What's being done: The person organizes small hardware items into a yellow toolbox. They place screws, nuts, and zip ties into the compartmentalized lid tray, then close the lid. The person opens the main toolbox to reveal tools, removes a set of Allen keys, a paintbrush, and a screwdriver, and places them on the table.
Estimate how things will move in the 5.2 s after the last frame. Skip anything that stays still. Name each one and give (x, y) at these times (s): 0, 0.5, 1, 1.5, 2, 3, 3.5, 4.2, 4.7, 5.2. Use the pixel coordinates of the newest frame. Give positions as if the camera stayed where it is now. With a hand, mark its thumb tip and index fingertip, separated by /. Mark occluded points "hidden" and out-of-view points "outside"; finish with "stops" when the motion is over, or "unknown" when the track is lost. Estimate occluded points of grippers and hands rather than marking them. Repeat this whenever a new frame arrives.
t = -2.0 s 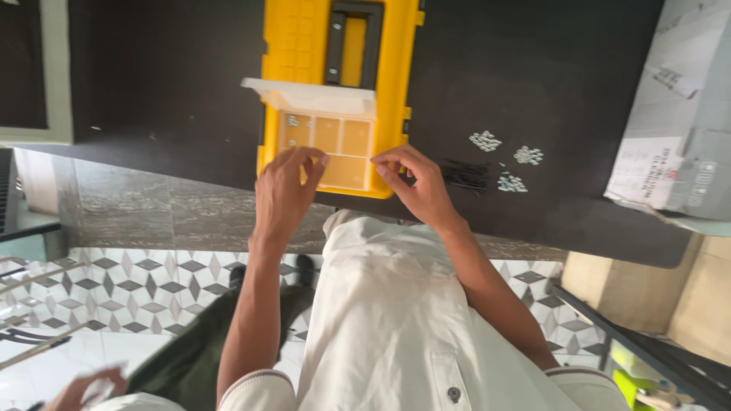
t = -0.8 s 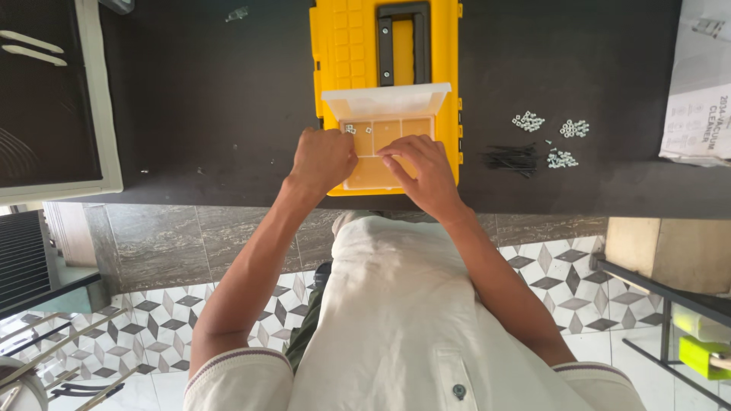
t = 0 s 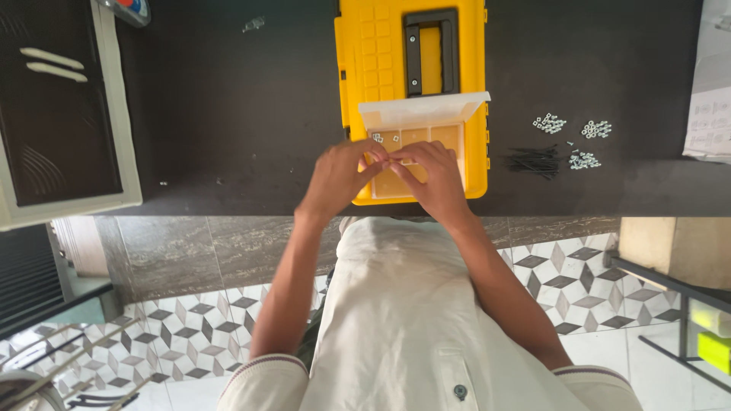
small silver nut: (386, 161) (480, 165) (560, 139) (539, 91) hidden hidden hidden hidden hidden hidden
small silver nut: (395, 138) (395, 138) (395, 138) (395, 138) (395, 138) (395, 138) (395, 138) hidden hidden (421, 158)
left hand: (386, 164)/(383, 159) (476, 171)/(476, 162) (556, 147)/(553, 139) (532, 96)/(529, 94) (516, 105)/(513, 102) (523, 101)/(518, 97) (503, 167)/(504, 160) (379, 153)/(380, 145) (385, 147)/(382, 146) (415, 163)/(411, 158)
right hand: (390, 166)/(393, 157) (482, 170)/(482, 161) (555, 145)/(558, 134) (542, 91)/(543, 77) (534, 92)/(529, 76) (532, 89)/(527, 73) (509, 98)/(510, 90) (405, 160)/(407, 153) (404, 160)/(407, 154) (425, 162)/(429, 156)

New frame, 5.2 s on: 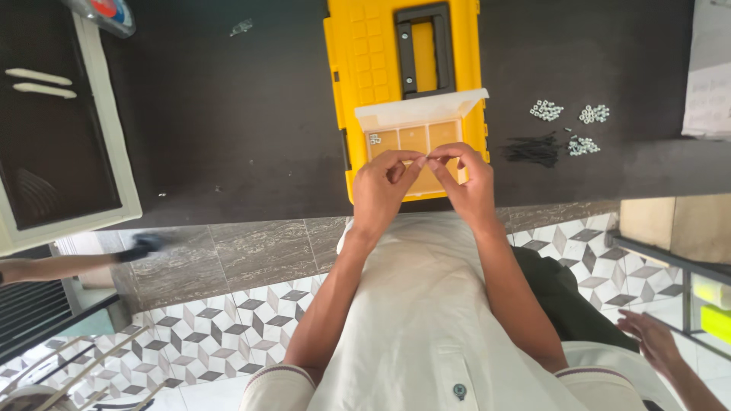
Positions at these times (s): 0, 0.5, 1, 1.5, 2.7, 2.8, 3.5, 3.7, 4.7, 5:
small silver nut: (426, 158) (519, 135) (584, 107) (546, 94) hidden hidden hidden hidden hidden hidden
small bunch of silver nuts: (375, 139) (375, 139) (375, 139) (375, 139) (375, 139) (375, 139) (375, 139) (375, 139) (375, 139) (399, 146)
left hand: (421, 164)/(416, 158) (514, 144)/(506, 139) (575, 114)/(567, 117) (536, 97)/(530, 96) (533, 99)/(530, 97) (536, 99)/(532, 96) (537, 198)/(515, 149) (501, 212)/(491, 176) (392, 154)/(393, 141) (392, 152)/(392, 143)
right hand: (431, 161)/(435, 155) (515, 144)/(517, 138) (575, 117)/(573, 113) (546, 93)/(545, 92) (542, 96)/(541, 94) (544, 95)/(543, 92) (520, 146)/(523, 129) (495, 174)/(500, 156) (405, 154)/(402, 141) (402, 153)/(403, 142)

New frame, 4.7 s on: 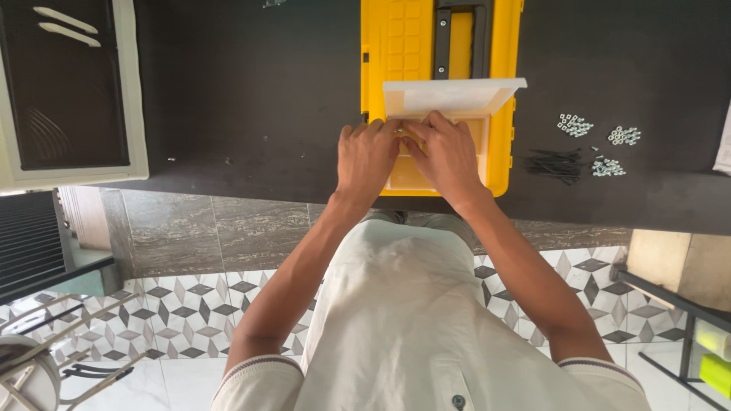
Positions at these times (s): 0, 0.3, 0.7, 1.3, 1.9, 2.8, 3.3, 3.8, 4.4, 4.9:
small bunch of silver nuts: (399, 130) (398, 130) (396, 131) hidden hidden (404, 146) (571, 136) (578, 112) hidden hidden
left hand: (393, 140)/(395, 125) (393, 139)/(394, 128) (394, 140)/(393, 132) (382, 150)/(386, 150) (385, 150)/(390, 148) (402, 143)/(396, 141) (550, 144)/(541, 141) (544, 124)/(538, 124) (530, 123)/(529, 118) (585, 152)/(578, 129)
right hand: (406, 142)/(404, 126) (403, 140)/(405, 128) (404, 139)/(405, 131) (405, 145)/(409, 143) (404, 146)/(413, 144) (413, 150)/(414, 144) (573, 125)/(580, 118) (564, 118)/(563, 117) (547, 116)/(546, 116) (561, 112)/(562, 105)

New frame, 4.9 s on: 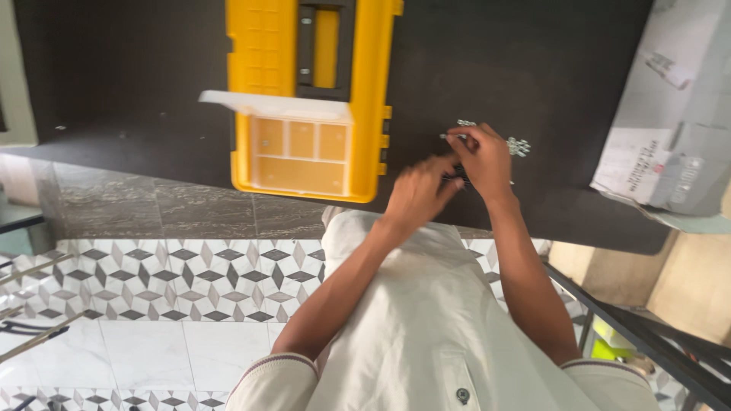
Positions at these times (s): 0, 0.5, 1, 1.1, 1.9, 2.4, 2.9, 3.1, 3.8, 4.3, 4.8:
yellow plastic toolbox: (308, 74) (308, 74) (308, 74) (308, 74) (308, 74) (308, 74) (308, 74) (308, 74) (308, 74) (332, 92) (362, 82)
clear compartment lid with label: (280, 107) (280, 107) (280, 107) (280, 107) (280, 107) (280, 107) (280, 107) (280, 107) (273, 171) (318, 172) (348, 176)
left hand: (459, 183)/(456, 160) (271, 167)/(272, 164) (286, 170)/(284, 167) (285, 172)/(285, 171) (318, 199)/(320, 187) (454, 157)/(452, 156) (446, 147)/(442, 139) (429, 163)/(430, 149) (264, 180)/(254, 170) (315, 199)/(259, 152) (270, 91)/(274, 82)
right hand: (448, 138)/(451, 131) (299, 197)/(299, 184) (279, 189)/(285, 183) (282, 189)/(285, 184) (329, 198)/(333, 187) (459, 157)/(462, 152) (450, 158)/(454, 147) (435, 140)/(432, 129) (325, 188)/(324, 175) (361, 199)/(404, 176) (390, 204)/(422, 189)

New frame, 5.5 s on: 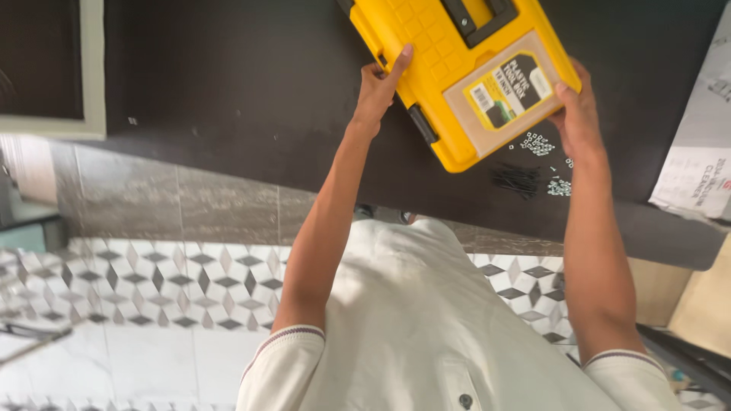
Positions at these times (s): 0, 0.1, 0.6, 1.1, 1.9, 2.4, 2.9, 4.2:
yellow plastic toolbox: (457, 40) (461, 37) (416, 66) (421, 69) (455, 69) (447, 76) (439, 71) (425, 70)
clear compartment lid with label: (506, 94) (511, 86) (524, 76) (534, 76) (566, 86) (554, 86) (552, 80) (543, 68)
left hand: (408, 56)/(387, 70) (412, 56)/(390, 72) (410, 124)/(402, 132) (320, 145)/(322, 140) (336, 132)/(346, 137) (338, 155)/(331, 142) (361, 147)/(320, 132) (346, 139)/(305, 124)
right hand: (560, 84)/(565, 59) (567, 70)/(577, 44) (528, 169)/(526, 165) (498, 158)/(477, 160) (525, 170)/(500, 167) (515, 170)/(496, 176) (498, 166)/(488, 166) (501, 152)/(476, 149)

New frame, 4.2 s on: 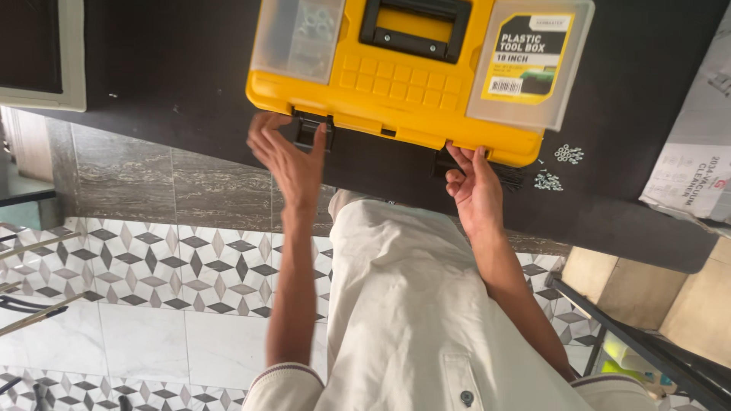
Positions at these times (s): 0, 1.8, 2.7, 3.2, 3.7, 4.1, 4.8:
yellow plastic toolbox: (409, 59) (444, 54) (443, 73) (443, 54) (407, 75) stops
black toolbox tray: hidden (424, 68) (423, 80) (431, 75) (524, 59) (664, 66) outside
right hand: (484, 149)/(459, 144) outside (452, 84)/(444, 76) (460, 74)/(449, 67) (629, 72)/(603, 63) outside outside

